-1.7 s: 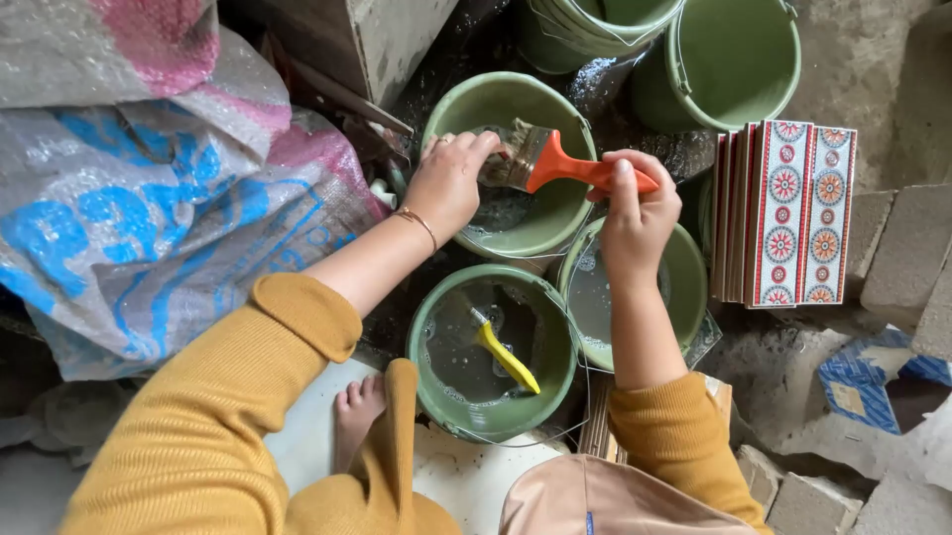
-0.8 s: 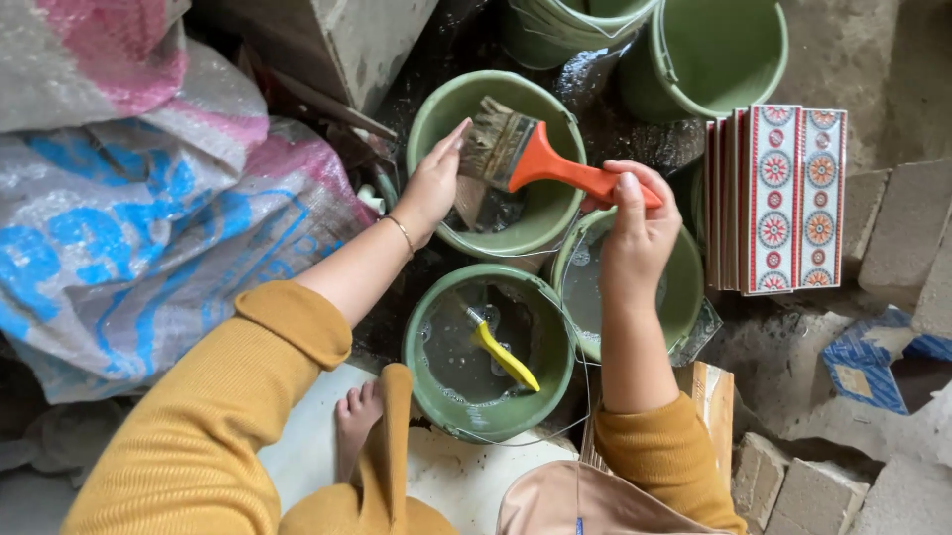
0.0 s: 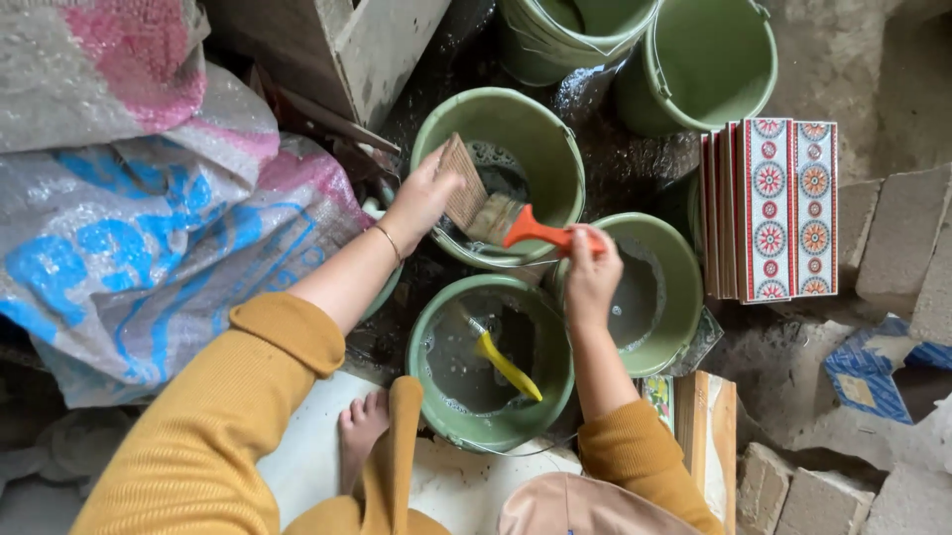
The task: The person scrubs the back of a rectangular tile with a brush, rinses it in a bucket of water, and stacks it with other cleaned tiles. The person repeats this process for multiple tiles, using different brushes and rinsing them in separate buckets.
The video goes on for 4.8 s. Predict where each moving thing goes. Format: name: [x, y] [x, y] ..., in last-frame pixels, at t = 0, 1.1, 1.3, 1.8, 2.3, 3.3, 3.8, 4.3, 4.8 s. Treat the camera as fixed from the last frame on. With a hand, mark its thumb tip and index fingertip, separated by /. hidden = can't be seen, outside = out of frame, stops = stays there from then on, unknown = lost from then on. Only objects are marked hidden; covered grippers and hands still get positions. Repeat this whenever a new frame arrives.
orange-handled paintbrush: [528, 227] [521, 198] [568, 163] [537, 181] [523, 192] [517, 216] [524, 232] [584, 217] [507, 213]
rectangular patterned tile with ribbed brown back: [463, 184] [464, 209] [479, 187] [475, 204] [470, 198] [468, 189] [501, 183] [464, 192] [462, 207]
left hand: [464, 183]/[455, 144] [475, 202]/[489, 204] [482, 206]/[482, 175] [473, 159]/[475, 159] [455, 154]/[464, 166] [430, 175]/[431, 158] [454, 170]/[457, 157] [400, 183]/[403, 173] [450, 209]/[439, 184]
right hand: [578, 231]/[574, 225] [553, 229]/[548, 210] [604, 189]/[594, 172] [577, 213]/[572, 191] [557, 218]/[551, 200] [512, 230]/[515, 225] [563, 262]/[554, 245] [609, 238]/[606, 222] [510, 232]/[514, 221]

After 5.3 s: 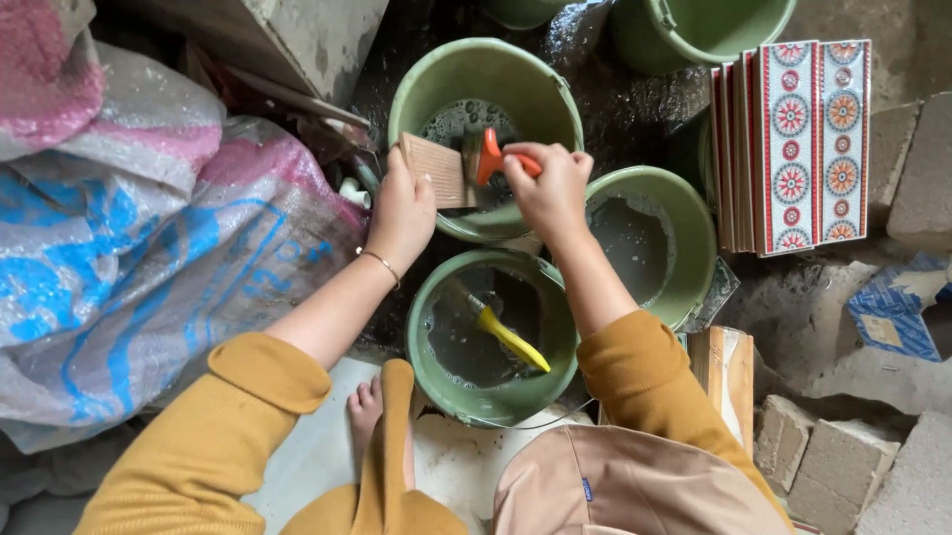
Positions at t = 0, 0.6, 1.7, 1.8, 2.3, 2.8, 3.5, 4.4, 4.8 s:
orange-handled paintbrush: [489, 158] [493, 177] [638, 192] [648, 191] [624, 206] [654, 179] [603, 188] [611, 131] [618, 139]
rectangular patterned tile with ribbed brown back: [440, 172] [443, 175] [454, 175] [474, 168] [500, 156] [505, 156] [493, 155] stops
left hand: [428, 175]/[406, 146] [429, 175]/[411, 145] [369, 189]/[358, 150] [394, 182]/[383, 144] [474, 196]/[466, 123] [490, 197]/[471, 129] [510, 186]/[514, 130] stops
right hand: [507, 162]/[500, 154] [498, 185]/[498, 180] [678, 228]/[676, 211] [684, 230]/[682, 212] [653, 238]/[658, 222] [669, 194]/[667, 190] [612, 221]/[616, 216] [601, 159]/[611, 156] [603, 174]/[609, 171]

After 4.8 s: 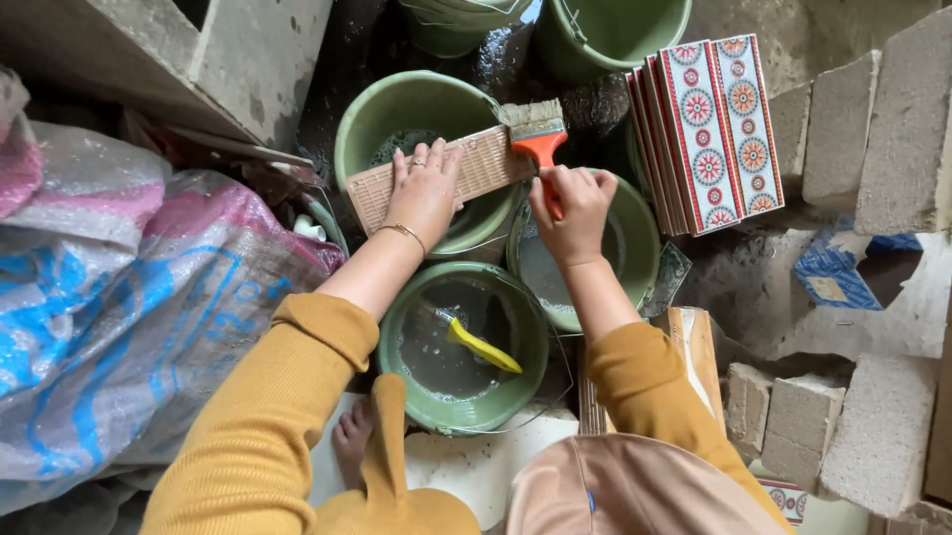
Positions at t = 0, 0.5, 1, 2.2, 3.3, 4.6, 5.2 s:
orange-handled paintbrush: [543, 150] [573, 132] [538, 164] [515, 188] [499, 169] [524, 84] [539, 105]
left hand: [456, 209]/[456, 153] [445, 204]/[442, 145] [443, 204]/[440, 147] [445, 205]/[441, 146] [444, 205]/[439, 143] [450, 203]/[435, 121] [449, 202]/[436, 122]
right hand: [535, 183]/[539, 179] [586, 145]/[585, 142] [544, 190]/[547, 183] [525, 207]/[532, 209] [509, 184]/[520, 187] [526, 60]/[536, 66] [561, 87]/[557, 87]

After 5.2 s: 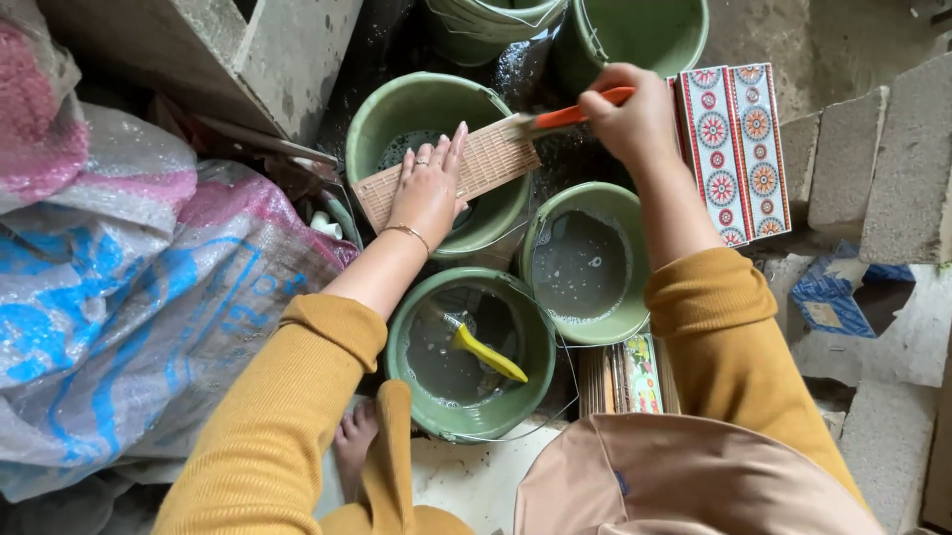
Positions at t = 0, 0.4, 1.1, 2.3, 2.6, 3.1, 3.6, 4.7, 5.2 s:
orange-handled paintbrush: [567, 116] [571, 141] [447, 209] [593, 162] [590, 173] [539, 178] [473, 212] [499, 186] [482, 201]
rectangular patterned tile with ribbed brown back: [446, 174] [442, 173] [450, 172] [446, 170] [447, 173] [442, 172] [429, 173] [428, 198] [432, 187]
left hand: [466, 207]/[460, 127] [458, 210]/[456, 127] [414, 235]/[402, 131] [418, 234]/[403, 129] [418, 235]/[403, 133] [414, 236]/[398, 135] [385, 194]/[393, 162] [419, 210]/[428, 203] [417, 209]/[423, 198]
right hand: [589, 100]/[586, 100] [594, 136]/[591, 132] [456, 228]/[463, 226] [608, 173]/[615, 170] [588, 185]/[599, 181] [546, 200]/[549, 201] [465, 227]/[471, 219] [536, 181]/[530, 194] [533, 200]/[528, 227]

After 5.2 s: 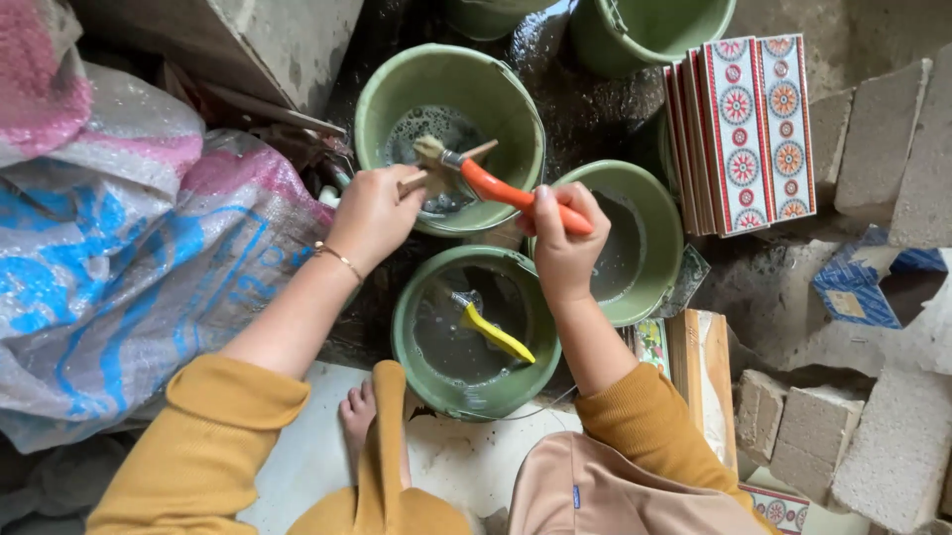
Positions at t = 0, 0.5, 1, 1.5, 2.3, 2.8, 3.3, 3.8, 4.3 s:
orange-handled paintbrush: [488, 183] [596, 141] [584, 136] [490, 188] [486, 156] [474, 178] [460, 177] [445, 218] [444, 207]
rectangular patterned tile with ribbed brown back: [439, 169] [489, 160] [496, 153] [444, 145] [425, 151] [426, 160] [420, 163] [415, 150] [417, 146]
left hand: [424, 192]/[430, 181] [443, 180]/[443, 159] [459, 149]/[480, 139] [444, 152]/[445, 94] [411, 169]/[419, 130] [402, 167]/[432, 98] [411, 145]/[417, 124] [394, 130]/[413, 129] [404, 132]/[424, 131]
right hand: [540, 182]/[534, 209] [643, 153]/[614, 149] [648, 159]/[622, 149] [509, 199]/[512, 192] [534, 177]/[527, 167] [527, 205]/[507, 195] [511, 208]/[495, 199] [482, 243]/[473, 234] [491, 244]/[477, 234]

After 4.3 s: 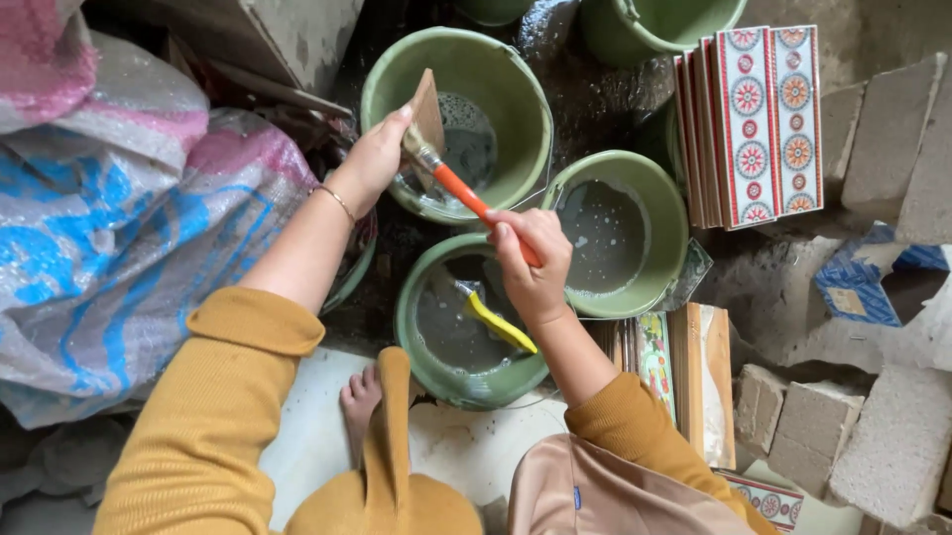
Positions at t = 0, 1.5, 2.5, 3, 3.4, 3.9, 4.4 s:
orange-handled paintbrush: [454, 186] [507, 159] [547, 156] [518, 159] [533, 153] [551, 155] [594, 120]
rectangular patterned tile with ribbed brown back: [425, 122] [446, 134] [448, 165] [435, 173] [439, 159] [456, 137] [469, 144]
left hand: [414, 107]/[433, 107] [431, 142]/[434, 138] [400, 186]/[412, 171] [426, 182]/[441, 172] [390, 159]/[393, 149] [376, 130]/[396, 132] [372, 154]/[394, 147]
right hand: [500, 225]/[486, 214] [531, 178]/[522, 171] [566, 171]/[556, 160] [553, 198]/[540, 185] [560, 193]/[554, 180] [571, 198]/[568, 182] [616, 145]/[616, 118]

